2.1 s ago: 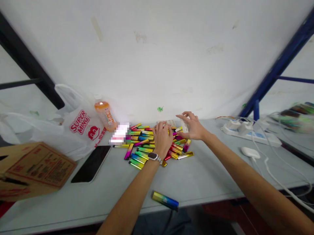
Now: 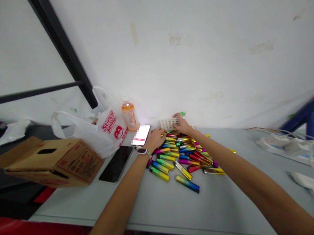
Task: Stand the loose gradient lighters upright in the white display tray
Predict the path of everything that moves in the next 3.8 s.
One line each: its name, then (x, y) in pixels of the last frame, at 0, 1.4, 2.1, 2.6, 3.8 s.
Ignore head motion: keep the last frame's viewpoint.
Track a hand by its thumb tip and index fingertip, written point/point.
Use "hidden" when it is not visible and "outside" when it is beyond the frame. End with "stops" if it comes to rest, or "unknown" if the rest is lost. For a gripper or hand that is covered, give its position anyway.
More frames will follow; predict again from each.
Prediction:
white display tray: (169, 123) (170, 129) (174, 129) stops
left hand: (166, 133)/(167, 133) (166, 134)/(165, 131) (171, 132)/(169, 132) (172, 132)/(170, 130) (175, 135)/(178, 133)
right hand: (175, 125)/(173, 117) (180, 127)/(177, 126) (194, 129)/(192, 132) (195, 130)/(194, 127) (191, 141)/(187, 135)

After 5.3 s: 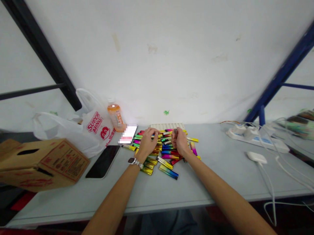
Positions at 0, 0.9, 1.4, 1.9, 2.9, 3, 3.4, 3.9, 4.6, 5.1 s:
gold gradient lighter: hidden (172, 136) (168, 123) (165, 120) stops
gold gradient lighter: hidden hidden hidden hidden (166, 131) (166, 132) (168, 126) (174, 134) stops
left hand: (157, 132)/(160, 134) (157, 135)/(158, 136) (157, 142)/(158, 139) (155, 141)/(158, 140) (159, 141)/(160, 142) (159, 141)/(160, 142) (159, 139)/(160, 140) (162, 138)/(162, 140) stops

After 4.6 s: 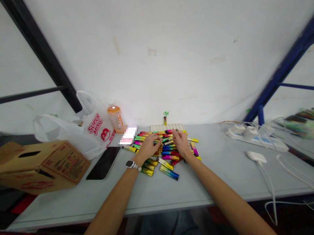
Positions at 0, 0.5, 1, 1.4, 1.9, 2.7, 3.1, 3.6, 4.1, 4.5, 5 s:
gold gradient lighter: (175, 135) (176, 134) (171, 128) (162, 121) stops
blue-yellow gradient lighter: hidden hidden hidden hidden hidden hidden hidden hidden (158, 136) (161, 137) (173, 134)
left hand: (162, 140)/(162, 142) (162, 140)/(162, 142) (161, 140)/(162, 142) (160, 140)/(161, 142) (161, 141)/(161, 143) (159, 140)/(159, 142) (161, 141)/(161, 143) (155, 143)/(158, 142) (159, 141)/(159, 140) (166, 139)/(164, 138) (163, 137)/(163, 137)
right hand: (173, 130)/(176, 138) (174, 130)/(175, 137) (168, 128)/(168, 127) (163, 121)/(162, 120) (162, 119)/(160, 120) (165, 126)/(162, 119) (172, 134)/(170, 132) (168, 132)/(165, 130) (164, 135)/(163, 136) (159, 139)/(159, 138) (172, 125)/(171, 134)

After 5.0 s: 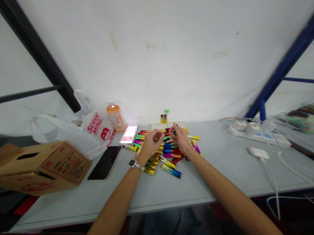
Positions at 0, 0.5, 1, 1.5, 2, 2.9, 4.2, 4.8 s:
blue-yellow gradient lighter: (174, 132) (175, 132) (175, 132) (165, 123) (159, 120) stops
left hand: (164, 135)/(164, 135) (164, 136)/(164, 138) (161, 135)/(162, 137) (157, 140)/(158, 136) (156, 142)/(157, 138) (157, 141)/(158, 139) (162, 134)/(161, 137) (163, 135)/(161, 139)

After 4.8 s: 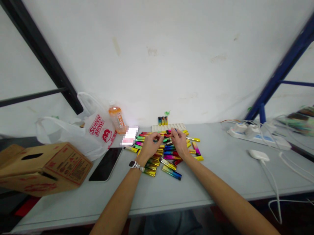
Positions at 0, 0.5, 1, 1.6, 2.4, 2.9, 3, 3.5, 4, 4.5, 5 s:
blue-yellow gradient lighter: (173, 133) (173, 130) (160, 126) (155, 122) stops
blue-yellow gradient lighter: hidden hidden hidden hidden hidden (158, 136) (159, 136) (156, 136) (157, 137) (163, 136) (161, 130)
left hand: (164, 136)/(162, 140) (156, 141)/(157, 139) (156, 143)/(157, 139) (154, 142)/(156, 139) (157, 142)/(156, 140) (166, 135)/(163, 137) (167, 136)/(162, 140) (162, 132)/(158, 142) (163, 133)/(159, 143) (162, 133)/(165, 139) (153, 133)/(154, 130)
right hand: (172, 129)/(172, 137) (170, 129)/(170, 132) (159, 125)/(159, 122) (155, 119)/(155, 120) (161, 125)/(161, 123) (170, 130)/(169, 133) (170, 131)/(170, 134) (170, 130)/(170, 135) (169, 131)/(168, 135) (163, 135)/(166, 137) (163, 127)/(165, 125)

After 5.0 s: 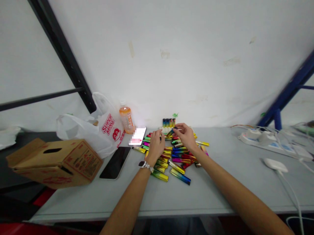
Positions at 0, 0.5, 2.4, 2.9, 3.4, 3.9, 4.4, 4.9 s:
blue-yellow gradient lighter: (171, 132) (161, 123) stops
gold gradient lighter: hidden hidden (171, 136) (168, 139) (167, 139) (178, 137) (183, 125) (178, 121)
left hand: (163, 134)/(164, 131) (159, 139)/(160, 138) (175, 134)/(175, 143) (172, 137)/(170, 146) (172, 137)/(170, 146) (177, 138)/(181, 139) (168, 139)/(169, 137) (166, 141)/(168, 138)
right hand: (174, 129)/(175, 127) (162, 122)/(160, 122) (180, 137)/(178, 132) (180, 143)/(177, 142) (180, 142)/(177, 142) (177, 136)/(179, 138) (185, 124)/(185, 123) (179, 121)/(177, 120)

